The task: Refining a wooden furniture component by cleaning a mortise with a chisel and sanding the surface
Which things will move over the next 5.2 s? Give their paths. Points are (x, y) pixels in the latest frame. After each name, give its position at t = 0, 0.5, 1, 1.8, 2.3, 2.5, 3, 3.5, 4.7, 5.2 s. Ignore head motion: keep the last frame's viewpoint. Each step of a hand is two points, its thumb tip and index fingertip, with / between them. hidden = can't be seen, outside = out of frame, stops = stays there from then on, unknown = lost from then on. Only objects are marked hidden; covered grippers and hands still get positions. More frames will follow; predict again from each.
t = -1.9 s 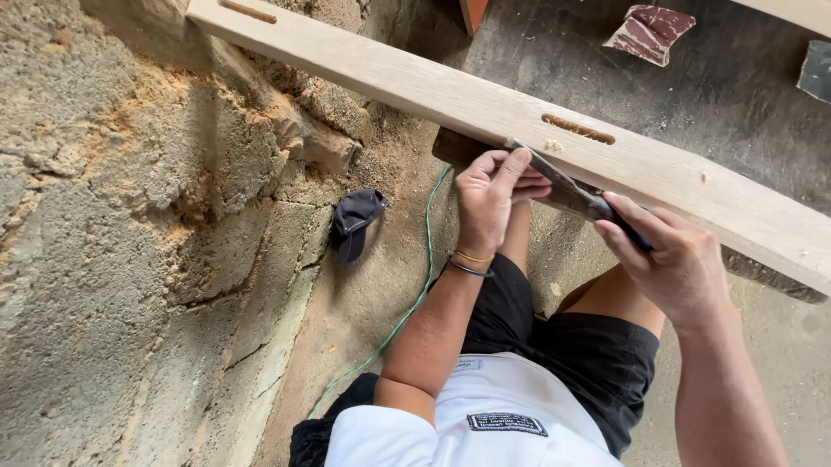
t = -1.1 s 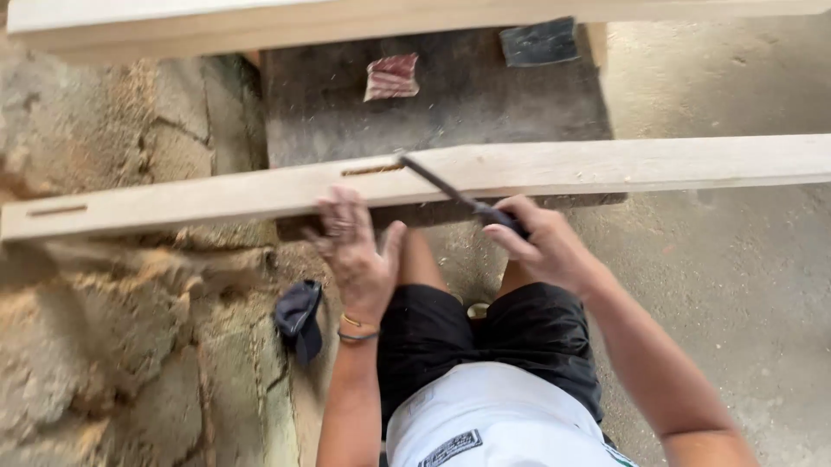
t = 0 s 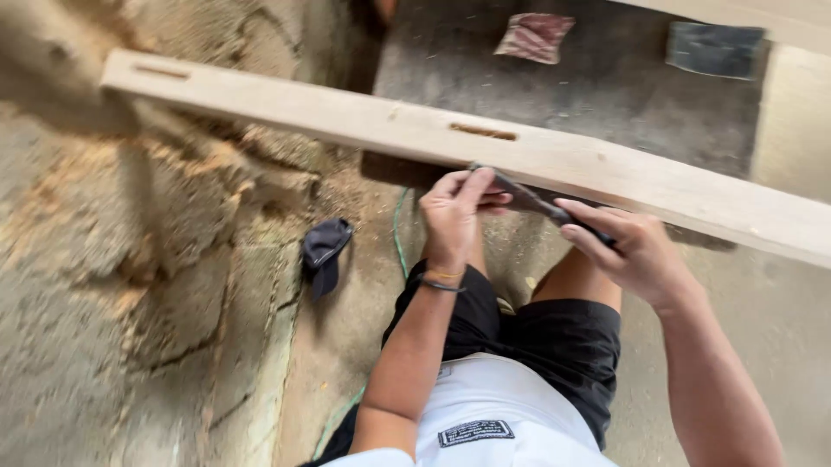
dark-handled wood chisel: (548, 209) (552, 204) (522, 186) (493, 186) (449, 182) (420, 179) (340, 175) (285, 173) (204, 175) (286, 190)
left hand: (483, 173)/(487, 172) (485, 173)/(488, 172) (456, 168)/(463, 164) (431, 170)/(437, 165) (383, 165)/(394, 164) (358, 163)/(370, 164) (283, 161)/(296, 161) (228, 159)/(242, 166) (153, 167)/(167, 162) (230, 178)/(241, 173)
right hand: (566, 236)/(560, 204) (576, 233)/(568, 203) (549, 212)/(541, 178) (519, 204)/(508, 177) (478, 200)/(463, 172) (450, 197)/(436, 172) (367, 193)/(349, 168) (302, 196)/(287, 173) (215, 198)/(202, 171) (311, 211)/(300, 183)

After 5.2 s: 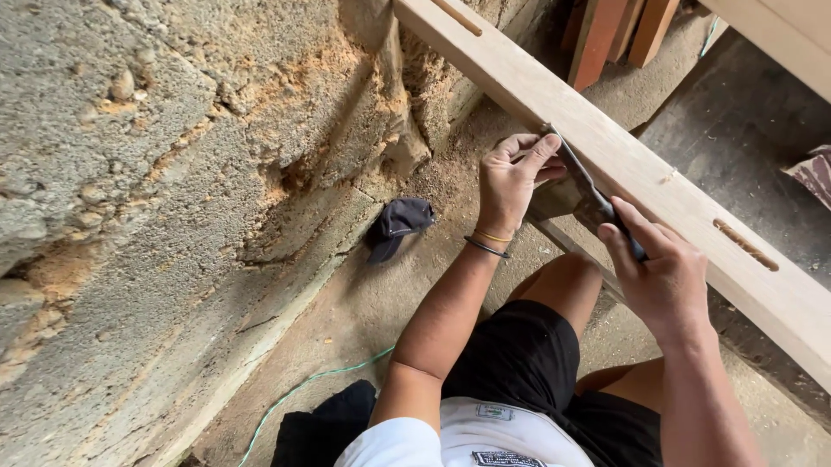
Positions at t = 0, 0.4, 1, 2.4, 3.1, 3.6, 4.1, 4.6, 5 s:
dark-handled wood chisel: (596, 195) (592, 188) (557, 158) (655, 259) (648, 234) (598, 182) (514, 113) (722, 321) (747, 349)
left hand: (549, 145)/(549, 143) (545, 135)/(546, 136) (509, 109)/(509, 113) (551, 156)/(559, 162) (598, 175)/(592, 175) (543, 125)/(543, 130) (432, 54)/(446, 46) (660, 200)/(630, 169) (629, 184)/(621, 199)
right hand: (609, 230)/(618, 199) (605, 225)/(612, 193) (573, 195)/(577, 166) (661, 296)/(677, 265) (657, 272)/(667, 238) (609, 218)/(615, 184) (532, 151)/(527, 122) (723, 355)/(746, 335) (744, 387)/(770, 359)

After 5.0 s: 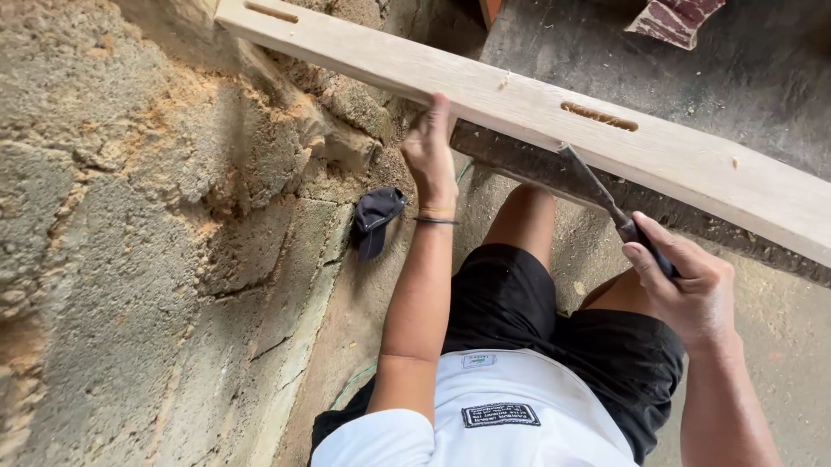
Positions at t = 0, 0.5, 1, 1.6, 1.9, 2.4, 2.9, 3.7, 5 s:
dark-handled wood chisel: (619, 217) (545, 178) (513, 162) (506, 167) (502, 163) (499, 158) (506, 159) (517, 165) (447, 134)
left hand: (437, 106)/(454, 122) (480, 146)/(476, 140) (452, 130)/(453, 130) (445, 135)/(448, 132) (442, 133)/(444, 126) (438, 131)/(439, 123) (444, 130)/(447, 122) (455, 134)/(455, 126) (392, 109)/(394, 105)
right hand: (629, 254)/(640, 218) (565, 212)/(560, 177) (538, 196)/(529, 164) (532, 198)/(522, 166) (528, 194)/(519, 162) (525, 191)/(517, 157) (530, 193)/(526, 158) (544, 195)/(537, 165) (471, 166)/(458, 140)

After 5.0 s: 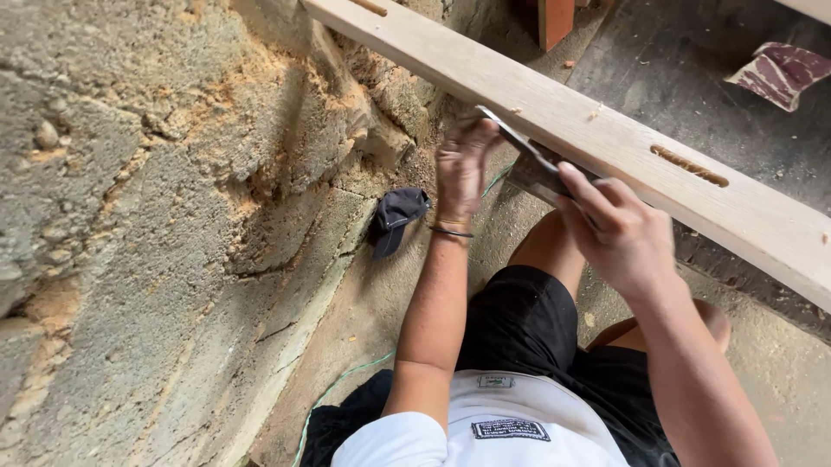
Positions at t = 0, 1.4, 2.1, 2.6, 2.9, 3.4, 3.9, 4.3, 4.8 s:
dark-handled wood chisel: (543, 162) (483, 137) (414, 97) (512, 158) (505, 151) (502, 140) (451, 118) (683, 233) (792, 352)
left hand: (486, 125)/(487, 121) (429, 105)/(428, 90) (357, 66)/(368, 67) (458, 115)/(463, 116) (449, 108)/(453, 108) (445, 100)/(447, 97) (395, 66)/(400, 79) (615, 202)/(583, 126) (716, 353)/(706, 345)
right hand: (566, 200)/(561, 172) (504, 171)/(500, 140) (427, 120)/(426, 95) (529, 195)/(529, 160) (520, 184)/(519, 153) (518, 175)/(519, 145) (463, 146)/(457, 114) (680, 283)/(706, 245) (778, 394)/(817, 370)

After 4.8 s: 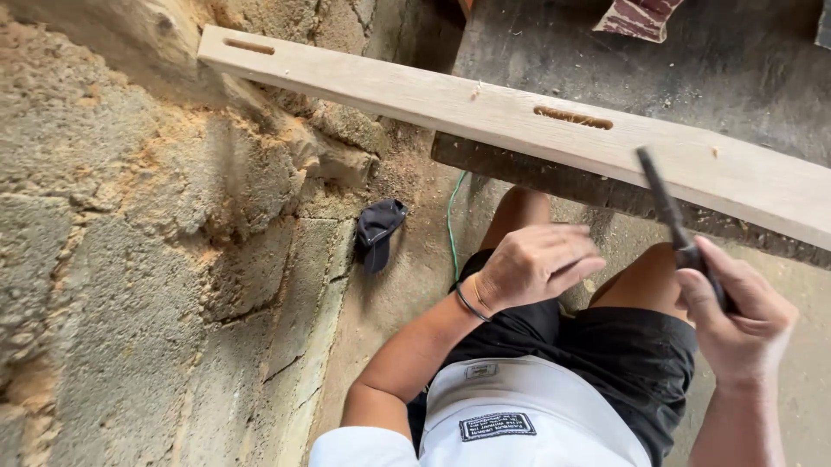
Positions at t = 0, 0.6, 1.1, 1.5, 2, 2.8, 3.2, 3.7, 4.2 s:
dark-handled wood chisel: (680, 236) (576, 198) (567, 189) (557, 184) (515, 175) (560, 176) (546, 175) (487, 164) (441, 156)
left hand: (598, 262)/(591, 258) (511, 157)/(519, 156) (502, 145)/(508, 149) (492, 144)/(499, 151) (451, 149)/(457, 145) (489, 145)/(499, 146) (474, 145)/(484, 149) (419, 135)/(431, 140) (375, 131)/(388, 136)
right hand: (683, 280)/(705, 245) (597, 229)/(597, 197) (588, 221)/(589, 188) (580, 216)/(578, 184) (540, 202)/(533, 172) (582, 200)/(584, 170) (571, 199)/(570, 168) (513, 186)/(506, 157) (466, 178)/(457, 152)

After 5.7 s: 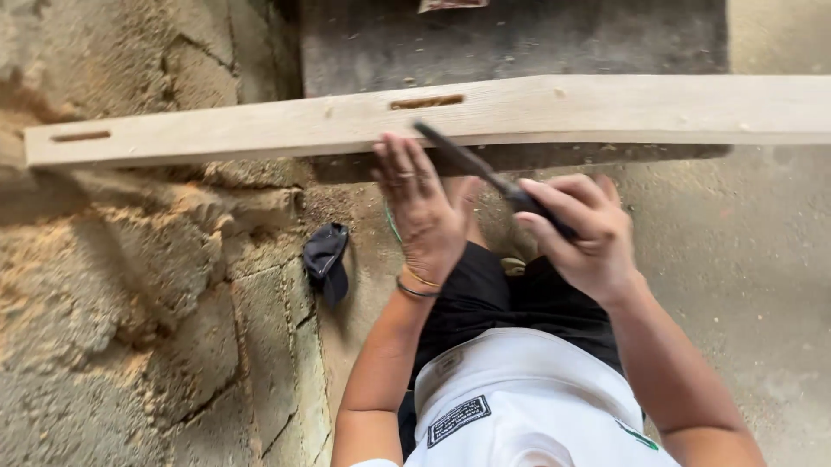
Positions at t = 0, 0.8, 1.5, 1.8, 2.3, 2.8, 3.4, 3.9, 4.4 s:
dark-handled wood chisel: (500, 183) outside outside outside outside outside outside outside outside
left hand: (482, 172)/(411, 135) (815, 237)/(820, 233) outside outside outside outside outside (822, 237)/(823, 239) (786, 231)/(794, 234)
right hand: (519, 221)/(520, 183) outside outside outside outside outside outside outside (824, 244)/outside

